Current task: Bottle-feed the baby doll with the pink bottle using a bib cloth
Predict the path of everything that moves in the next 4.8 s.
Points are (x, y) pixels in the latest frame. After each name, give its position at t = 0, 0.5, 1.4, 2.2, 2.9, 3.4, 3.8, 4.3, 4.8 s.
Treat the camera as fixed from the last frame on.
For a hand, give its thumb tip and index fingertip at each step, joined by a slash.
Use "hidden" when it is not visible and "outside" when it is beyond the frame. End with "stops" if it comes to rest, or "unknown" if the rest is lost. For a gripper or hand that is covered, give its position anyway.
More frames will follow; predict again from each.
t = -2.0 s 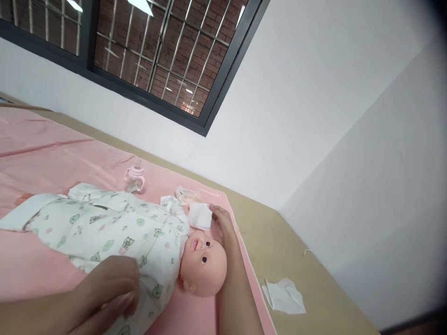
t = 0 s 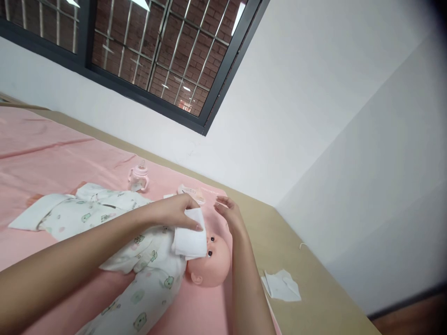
white folded bib cloth: (191, 237) (187, 251) (186, 245) (193, 234) (196, 232) (197, 233) (194, 231) (191, 246) (188, 250)
left hand: (202, 229)/(190, 224) (195, 242)/(186, 231) (190, 232)/(184, 223) (190, 226)/(194, 228) (180, 226)/(199, 236) (178, 227)/(199, 237) (188, 224)/(194, 231) (183, 235)/(184, 236) (190, 239)/(184, 233)
right hand: (215, 202)/(217, 198) (209, 221)/(212, 215) stops

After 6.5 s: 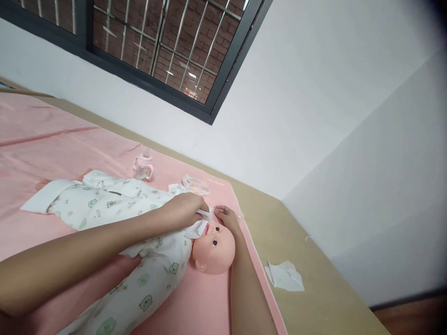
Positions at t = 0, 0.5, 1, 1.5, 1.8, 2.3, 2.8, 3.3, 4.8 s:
white folded bib cloth: (199, 225) (201, 222) (199, 232) (201, 225) (200, 225) (198, 196) (202, 194) (213, 206) (198, 181)
left hand: (200, 216)/(201, 219) (192, 214)/(205, 222) (191, 222)/(210, 231) (198, 220)/(207, 228) (201, 217)/(200, 224) (194, 207)/(205, 182) (197, 196)/(197, 180) (163, 158)/(160, 156) (150, 149)/(148, 151)
right hand: (214, 212)/(216, 208) (214, 212)/(216, 208) (215, 211)/(216, 208) (215, 212)/(216, 208) (215, 212)/(216, 209) (220, 182)/(215, 182) (214, 189)/(208, 188) (223, 203)/(217, 194) (209, 184)/(207, 181)

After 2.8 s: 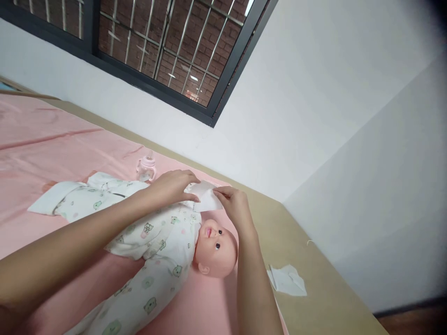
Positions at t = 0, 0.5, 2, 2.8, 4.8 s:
white folded bib cloth: (205, 197) (215, 208) (200, 184) stops
left hand: (200, 199)/(200, 182) (166, 161)/(163, 158) (153, 152)/(152, 153) (153, 150)/(151, 149) (147, 174)/(148, 165)
right hand: (217, 192)/(210, 191) (225, 206)/(219, 197) (211, 186)/(209, 184) (220, 200)/(219, 197) (235, 220)/(244, 214)

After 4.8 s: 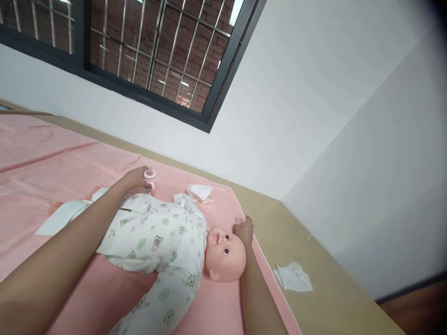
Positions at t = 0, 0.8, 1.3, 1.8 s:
pink baby bottle with handles: (148, 181) (172, 171) (204, 195) (204, 193)
clear plastic bottle cap: (239, 223) (250, 201) (234, 187) (223, 191)
left hand: (149, 186)/(150, 176) (175, 177)/(178, 161) (202, 204)/(215, 184) (202, 204)/(216, 166)
right hand: (239, 223)/(247, 216) (245, 200)/(256, 194) (224, 196)/(236, 171) (204, 205)/(224, 175)

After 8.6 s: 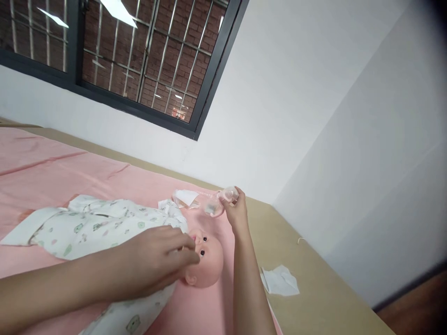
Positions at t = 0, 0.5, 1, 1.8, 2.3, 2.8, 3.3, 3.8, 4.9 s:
pink baby bottle with handles: (219, 203) (176, 198) (163, 201) (166, 206) (164, 213) (162, 217) (164, 217) (164, 213) hidden
clear plastic bottle cap: (230, 195) (199, 189) (183, 194) (183, 199) (184, 201) (183, 204) (183, 202) (202, 190) (224, 227)
left hand: (183, 269)/(195, 271) (172, 213)/(175, 181) (163, 213)/(171, 175) (164, 218)/(175, 194) (162, 224)/(179, 195) (161, 234)/(182, 209) (163, 231)/(181, 212) (159, 226)/(179, 196) unknown
right hand: (222, 197)/(234, 187) (182, 197)/(199, 178) (163, 207)/(181, 183) (165, 207)/(179, 186) (167, 213)/(178, 188) (170, 219)/(177, 189) (174, 213)/(179, 189) (200, 193)/(204, 178) (230, 217)/(234, 218)

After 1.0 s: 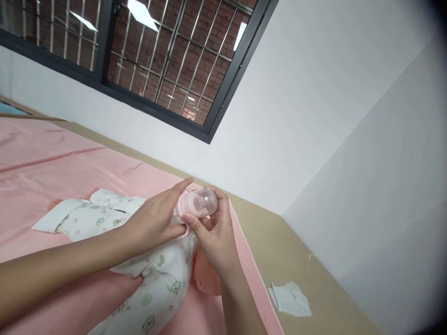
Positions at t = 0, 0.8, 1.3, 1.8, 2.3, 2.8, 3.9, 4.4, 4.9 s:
pink baby bottle with handles: (184, 207) (187, 212) (185, 219) (185, 223) (185, 222) (183, 218) hidden hidden (140, 182)
clear plastic bottle cap: (205, 202) (206, 206) (207, 209) (207, 212) (207, 211) (224, 199) (232, 234) stops
left hand: (182, 218)/(192, 181) (183, 223)/(194, 199) (182, 229)/(198, 201) (183, 240)/(201, 216) (184, 237)/(200, 219) (179, 231)/(197, 202) unknown
right hand: (187, 213)/(203, 190) (189, 214)/(201, 192) (191, 220)/(200, 195) (196, 228)/(200, 197) (199, 221)/(201, 196) (224, 203)/(225, 186) (240, 225)/(243, 227) stops

